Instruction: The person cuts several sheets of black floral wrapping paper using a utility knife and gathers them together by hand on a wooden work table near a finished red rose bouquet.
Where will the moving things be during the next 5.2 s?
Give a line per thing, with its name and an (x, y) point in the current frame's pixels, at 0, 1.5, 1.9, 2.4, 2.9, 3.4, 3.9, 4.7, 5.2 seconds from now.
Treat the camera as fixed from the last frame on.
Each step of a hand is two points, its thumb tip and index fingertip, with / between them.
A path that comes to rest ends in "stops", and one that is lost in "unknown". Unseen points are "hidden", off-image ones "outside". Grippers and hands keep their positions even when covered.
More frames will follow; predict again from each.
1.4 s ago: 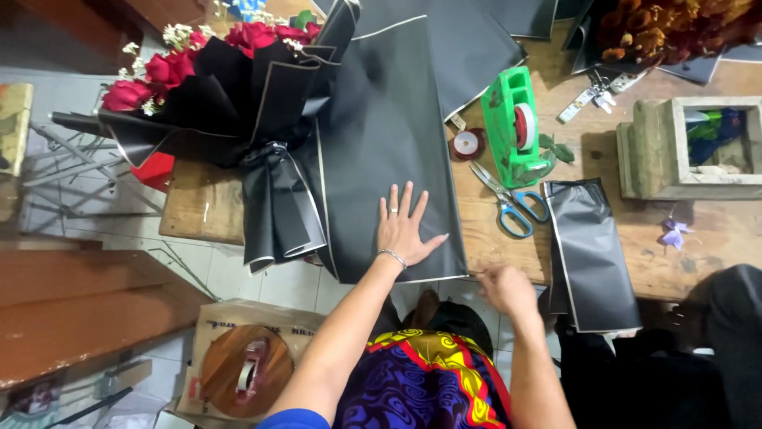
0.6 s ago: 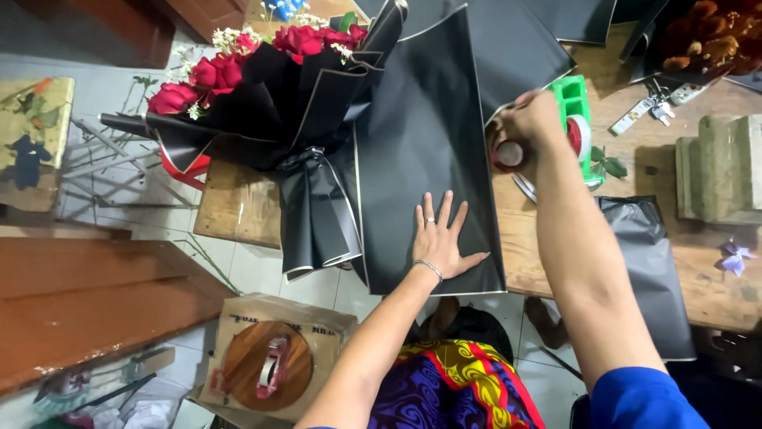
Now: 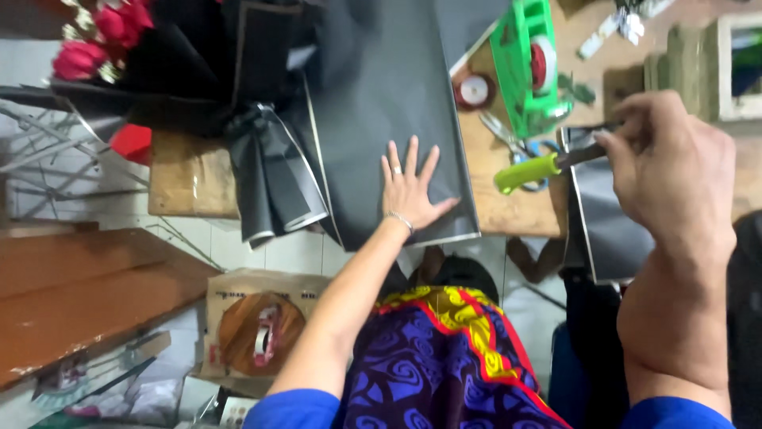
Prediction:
utility knife with lime-green handle: (552, 164) (535, 280) (518, 284) (495, 280) (492, 279) (489, 273) (486, 263) stops
large folded black wrapping paper sheet: (387, 113) (388, 133) (388, 130) (395, 121) (392, 120) stops
left hand: (457, 201)/(436, 147) (482, 245)/(482, 230) (480, 221)/(460, 168) (485, 231)/(461, 168) (484, 232)/(461, 168) (482, 232)/(461, 170) (481, 233)/(461, 170) (481, 228)/(459, 169) (478, 219)/(459, 169)
right hand: (602, 139)/(629, 111) (527, 310)/(526, 297) (509, 309)/(521, 296) (491, 306)/(507, 291) (488, 304)/(504, 289) (485, 299)/(503, 283) (483, 290)/(499, 270) (480, 285)/(490, 262) (482, 286)/(492, 263)

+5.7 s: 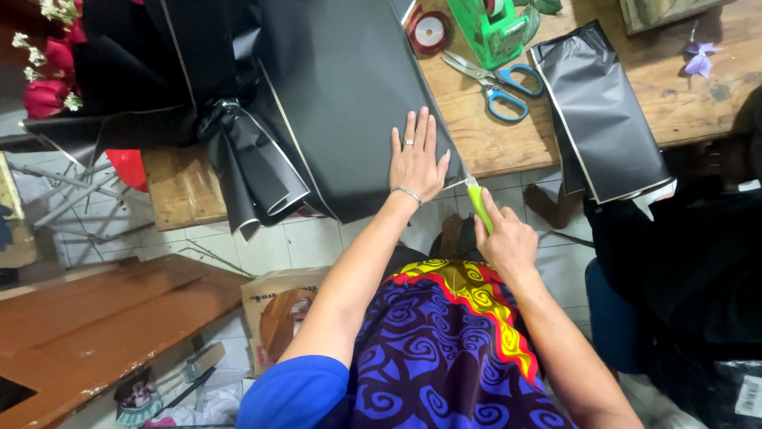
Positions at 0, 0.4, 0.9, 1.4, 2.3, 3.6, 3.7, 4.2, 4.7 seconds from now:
utility knife with lime-green handle: (474, 191) (471, 181) (470, 174) (466, 165) (465, 159) (464, 155) (463, 161) (459, 154) (454, 141)
left hand: (448, 155)/(433, 119) (450, 157)/(433, 119) (448, 158)/(433, 119) (447, 158)/(433, 119) (440, 187)/(442, 178) (443, 106)/(423, 67) (445, 111)/(425, 75) (442, 112)/(422, 76) (448, 114)/(424, 78)
right hand: (476, 218)/(480, 192) (476, 210)/(479, 182) (473, 202)/(476, 173) (469, 194)/(473, 164) (470, 190)/(473, 159) (467, 185)/(470, 155) (466, 190)/(470, 160) (462, 186)/(465, 155) (467, 178)/(462, 139)

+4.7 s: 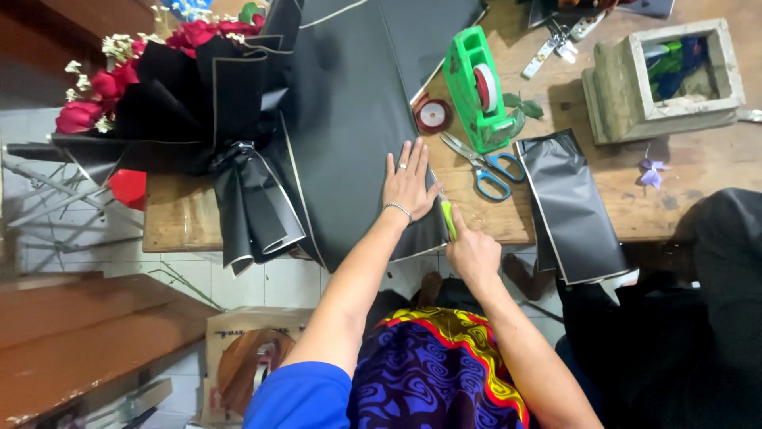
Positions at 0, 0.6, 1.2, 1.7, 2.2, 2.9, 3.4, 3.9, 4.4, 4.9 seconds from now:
utility knife with lime-green handle: (445, 206) (446, 201) (443, 192) (438, 172) (432, 169) (435, 168) (429, 167) (439, 185) (457, 224) (457, 225)
large folded black wrapping paper sheet: (355, 141) (357, 140) (360, 133) (359, 133) (343, 122) (372, 139) (383, 151) (372, 166) (378, 187) (386, 186)
left hand: (443, 182)/(426, 149) (434, 161)/(417, 127) (429, 141)/(413, 106) (431, 141)/(414, 107) (424, 150)/(412, 111) (412, 256)/(420, 250) (429, 253)/(434, 250) (433, 268)/(433, 274) (446, 313)/(452, 312) (436, 206)/(419, 172)
right hand: (454, 241)/(453, 206) (450, 230)/(452, 202) (448, 222)/(452, 195) (441, 198)/(444, 174) (437, 195)/(437, 173) (442, 196)/(440, 166) (432, 196)/(429, 202) (442, 210)/(446, 186) (460, 249)/(469, 228) (458, 245)/(465, 222)

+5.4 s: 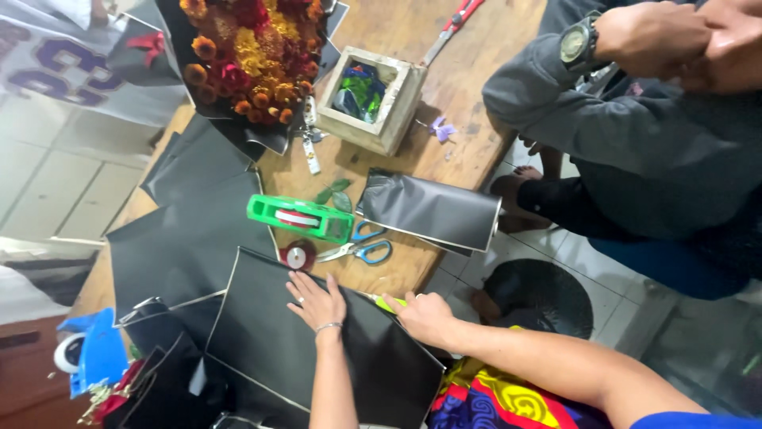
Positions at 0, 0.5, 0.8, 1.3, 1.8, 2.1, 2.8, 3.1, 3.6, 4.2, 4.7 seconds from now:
large folded black wrapping paper sheet: (312, 352) (311, 342) (305, 337) (301, 332) (304, 340) (302, 336) (315, 334) (319, 330) (324, 334) (317, 328) (315, 339)
left hand: (330, 278)/(299, 273) (302, 264)/(277, 259) (281, 254)/(263, 251) (266, 238)/(245, 240) (255, 237)/(227, 241) (305, 262)/(276, 259) (349, 285)/(322, 273) (326, 273)/(301, 261) (323, 251)/(293, 246) (321, 242)/(287, 229) (328, 274)/(303, 268)

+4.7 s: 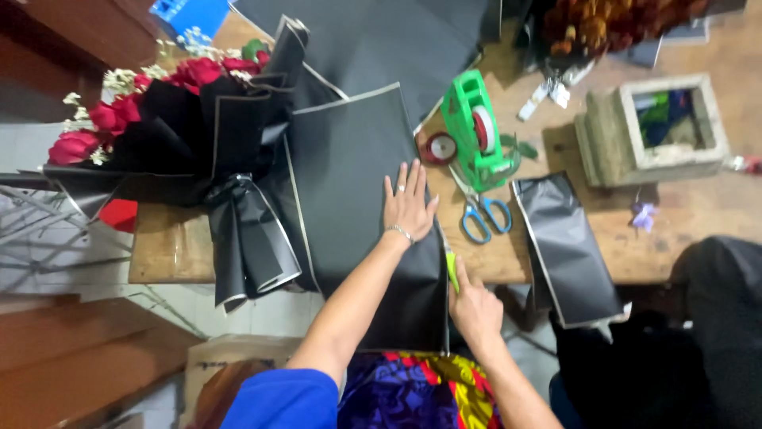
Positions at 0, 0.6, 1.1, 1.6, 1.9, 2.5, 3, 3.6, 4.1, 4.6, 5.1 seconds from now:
utility knife with lime-green handle: (450, 257) (445, 244) (447, 242) (443, 231) (441, 225) (435, 220) (434, 211) (426, 211) (435, 216) (435, 205) (434, 198)
large folded black wrapping paper sheet: (367, 220) (365, 220) (368, 213) (365, 207) (367, 201) (366, 188) (368, 186) (357, 191) (365, 197) (367, 197) (368, 207)
left hand: (437, 198)/(423, 170) (436, 199)/(421, 169) (427, 159)/(413, 129) (430, 161)/(413, 128) (437, 181)/(414, 129) (438, 182)/(411, 128) (439, 181)/(411, 128) (413, 154)/(400, 116) (424, 147)/(408, 113) stops
right hand: (450, 286)/(457, 259) (445, 271)/(455, 242) (446, 271)/(458, 241) (441, 260)/(453, 231) (439, 253)/(451, 226) (438, 248)/(442, 220) (437, 237)/(439, 210) (433, 239)/(436, 213) (431, 244)/(445, 216) (430, 230)/(444, 203) (432, 224)/(442, 199)

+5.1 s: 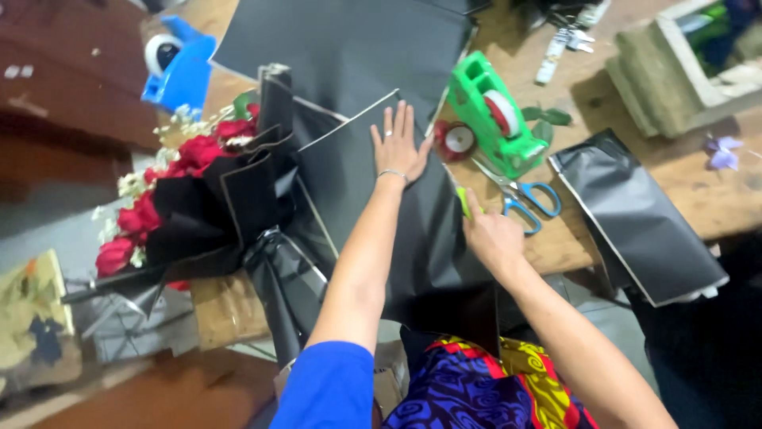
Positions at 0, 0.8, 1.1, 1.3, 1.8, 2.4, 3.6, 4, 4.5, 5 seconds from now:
utility knife with lime-green handle: (461, 193) (449, 173) (445, 163) (441, 160) (429, 141) (417, 122) (457, 174) (460, 176) (450, 181) (450, 181)
large folded black wrapping paper sheet: (395, 220) (391, 216) (391, 217) (386, 214) (389, 216) (384, 214) (391, 219) (394, 227) (382, 237) (384, 245)
left hand: (432, 138)/(410, 108) (421, 124)/(400, 95) (420, 123)/(399, 95) (420, 124)/(400, 95) (418, 126)/(400, 95) (408, 125)/(402, 98) (450, 245)/(424, 214) (446, 255)/(419, 224) (437, 257)/(413, 226) (452, 363)/(430, 316)
right hand: (466, 221)/(469, 192) (456, 200)/(460, 167) (451, 191)/(455, 160) (448, 185)/(451, 155) (433, 166)/(438, 135) (419, 149)/(424, 122) (462, 195)/(472, 169) (466, 241)/(482, 227) (472, 340)/(485, 352) (446, 323)/(453, 323)

